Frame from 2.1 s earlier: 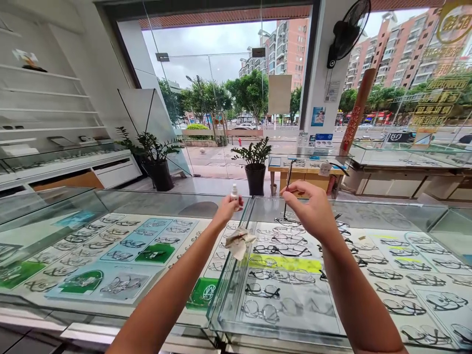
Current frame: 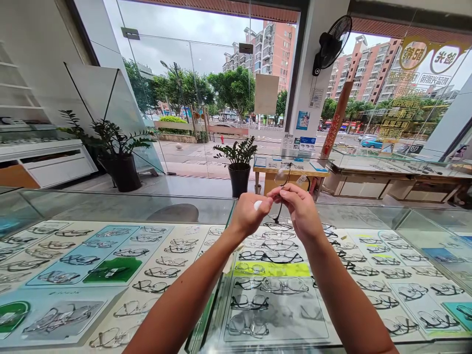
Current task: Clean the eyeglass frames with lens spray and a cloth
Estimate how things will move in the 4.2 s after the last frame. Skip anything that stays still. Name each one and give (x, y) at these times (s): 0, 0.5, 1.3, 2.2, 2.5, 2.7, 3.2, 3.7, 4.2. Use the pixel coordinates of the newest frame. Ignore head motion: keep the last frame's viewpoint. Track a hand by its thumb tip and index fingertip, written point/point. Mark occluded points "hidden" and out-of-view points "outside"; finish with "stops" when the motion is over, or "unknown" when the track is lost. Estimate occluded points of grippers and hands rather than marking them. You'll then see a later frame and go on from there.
small white spray bottle: (257, 207) (232, 186) (216, 206) stops
thin black-framed eyeglasses: (283, 191) (281, 195) (278, 195) (284, 194) (286, 193) (286, 194) (280, 197) (271, 198) (265, 205)
beige cleaning cloth: (229, 255) (229, 255) (229, 255) (229, 255) (228, 253) (230, 248) (239, 221) (236, 228) (245, 207)
left hand: (272, 198)/(256, 218) (240, 186)/(238, 189) (225, 207)/(221, 204) (232, 246)/(227, 235) (228, 247)/(228, 236) (234, 228)/(228, 224) (249, 190)/(242, 196) (257, 193)/(251, 200) (251, 185)/(244, 191)
right hand: (280, 192)/(275, 197) (278, 192)/(274, 199) (275, 194)/(272, 201) (282, 195)/(279, 201) (284, 194)/(281, 202) (283, 194)/(279, 201) (275, 197)/(275, 204) (266, 198)/(265, 205) (259, 203)/(255, 211)

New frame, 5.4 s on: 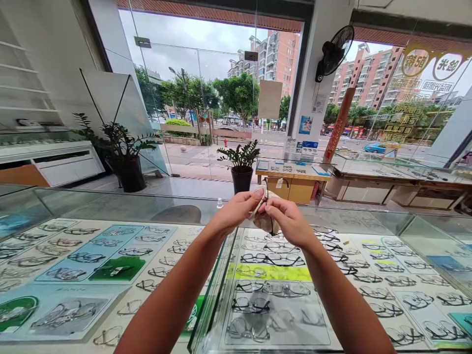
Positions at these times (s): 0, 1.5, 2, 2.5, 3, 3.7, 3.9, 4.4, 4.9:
thin black-framed eyeglasses: (268, 205) (272, 204) (272, 209) (268, 208) (269, 206) (281, 198) (287, 192) (284, 188) (285, 189)
beige cleaning cloth: (264, 211) (270, 189) (272, 192) (268, 195) (265, 193) (259, 188) (272, 207) (276, 207) (279, 210)
left hand: (267, 190)/(258, 210) (270, 188)/(267, 196) (271, 190)/(267, 196) (262, 184)/(263, 191) (261, 184)/(263, 193) (254, 178)/(258, 188) (272, 197)/(267, 212) (283, 206)/(285, 196) (284, 214)/(288, 196)
right hand: (264, 206)/(261, 216) (268, 203)/(262, 214) (265, 209)/(259, 217) (263, 211)/(258, 216) (266, 206)/(260, 212) (279, 198)/(271, 202) (283, 192)/(276, 193) (280, 192)/(273, 192) (285, 191)/(281, 193)

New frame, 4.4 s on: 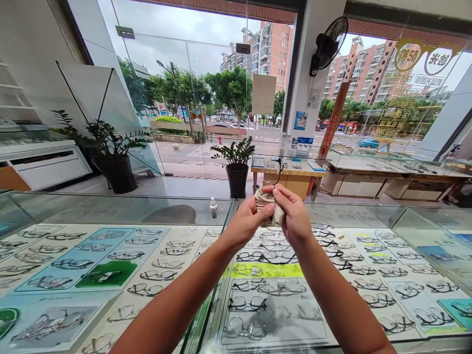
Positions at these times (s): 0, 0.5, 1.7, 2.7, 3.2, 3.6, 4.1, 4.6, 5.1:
beige cleaning cloth: (268, 206) (272, 209) (266, 215) (262, 211) (263, 210) (266, 212) (263, 204) (227, 230) (219, 239)
left hand: (276, 206)/(279, 194) (277, 214)/(281, 194) (264, 193)/(274, 195) (267, 205)/(276, 198) (270, 211)/(276, 199) (268, 199)/(276, 197) (260, 187)/(263, 200) (239, 211)/(233, 218) (242, 199)/(239, 181)
right hand: (273, 191)/(266, 190) (277, 190)/(273, 192) (272, 194)/(268, 192) (272, 194)/(270, 194) (272, 193)/(270, 193) (273, 191)/(271, 191) (280, 187)/(277, 187) (283, 188)/(282, 193) (282, 192)/(278, 197)

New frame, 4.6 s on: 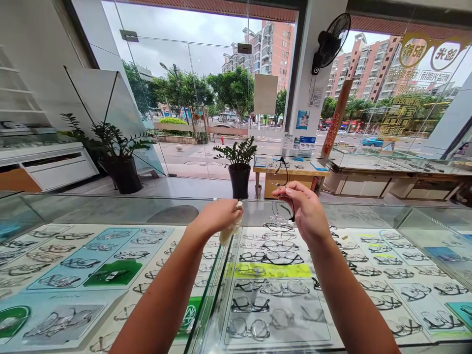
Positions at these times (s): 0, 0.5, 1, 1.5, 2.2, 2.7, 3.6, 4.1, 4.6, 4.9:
thin black-framed eyeglasses: (285, 190) (283, 194) (279, 200) (273, 187) (267, 184) (267, 183) (266, 183) (269, 183) stops
beige cleaning cloth: (229, 230) (228, 240) stops
left hand: (242, 211)/(236, 218) (244, 200)/(241, 181) (273, 207)/(263, 179) (267, 198)/(246, 178) (261, 193)/(239, 175) (262, 193)/(236, 173) (261, 193)/(236, 173) (263, 192)/(241, 173) stops
right hand: (286, 188)/(284, 193) (284, 193)/(280, 198) (283, 199)/(282, 207) (289, 190)/(295, 178) (277, 195)/(294, 177) (278, 193)/(297, 178) (277, 193)/(295, 181) (279, 193)/(300, 181) stops

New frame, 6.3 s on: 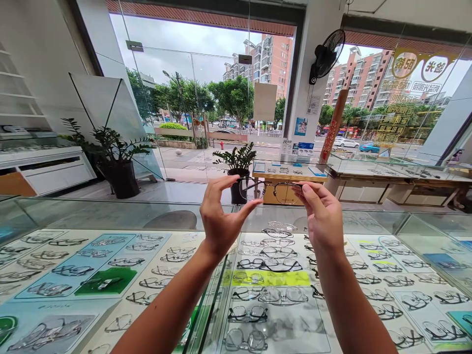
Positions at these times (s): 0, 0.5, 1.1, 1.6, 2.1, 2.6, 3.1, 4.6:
thin black-framed eyeglasses: (268, 189) (267, 190) (276, 200) (275, 203) (272, 203) (275, 203) (279, 202) (268, 200)
left hand: (261, 199)/(240, 180) (258, 198)/(240, 173) (269, 211)/(265, 182) (271, 214)/(262, 180) (268, 215)/(259, 181) (270, 212)/(253, 187) (270, 212)/(254, 187) (270, 201)/(269, 203)
right hand: (304, 186)/(299, 185) (301, 188)/(297, 187) (281, 200)/(279, 203) (279, 201)/(277, 206) (278, 204)/(275, 209) (286, 197)/(277, 204) (297, 189)/(280, 200) (270, 209)/(262, 201)

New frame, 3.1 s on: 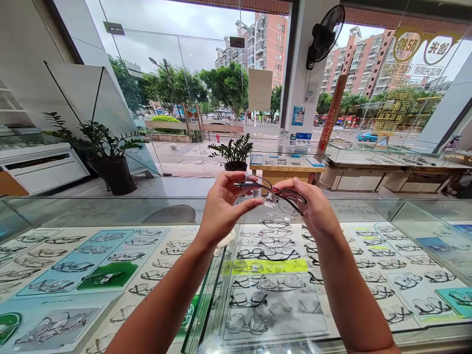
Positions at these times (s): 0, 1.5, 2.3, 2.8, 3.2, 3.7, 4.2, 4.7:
thin black-framed eyeglasses: (273, 194) (262, 191) (293, 258) (291, 263) (288, 251) (287, 241) (285, 231) (272, 220)
left hand: (264, 204)/(247, 178) (264, 193)/(263, 195) (286, 258)/(279, 262) (283, 259)/(280, 262) (280, 250)/(276, 250) (275, 243)/(274, 249) (273, 230)/(272, 238) (263, 221)/(260, 226)
right hand: (291, 179)/(274, 191) (264, 201)/(256, 193) (312, 273)/(309, 277) (191, 329)/(201, 314) (189, 289)/(196, 288) (192, 289)/(212, 280) (175, 300)/(189, 293) (152, 315)/(175, 294)

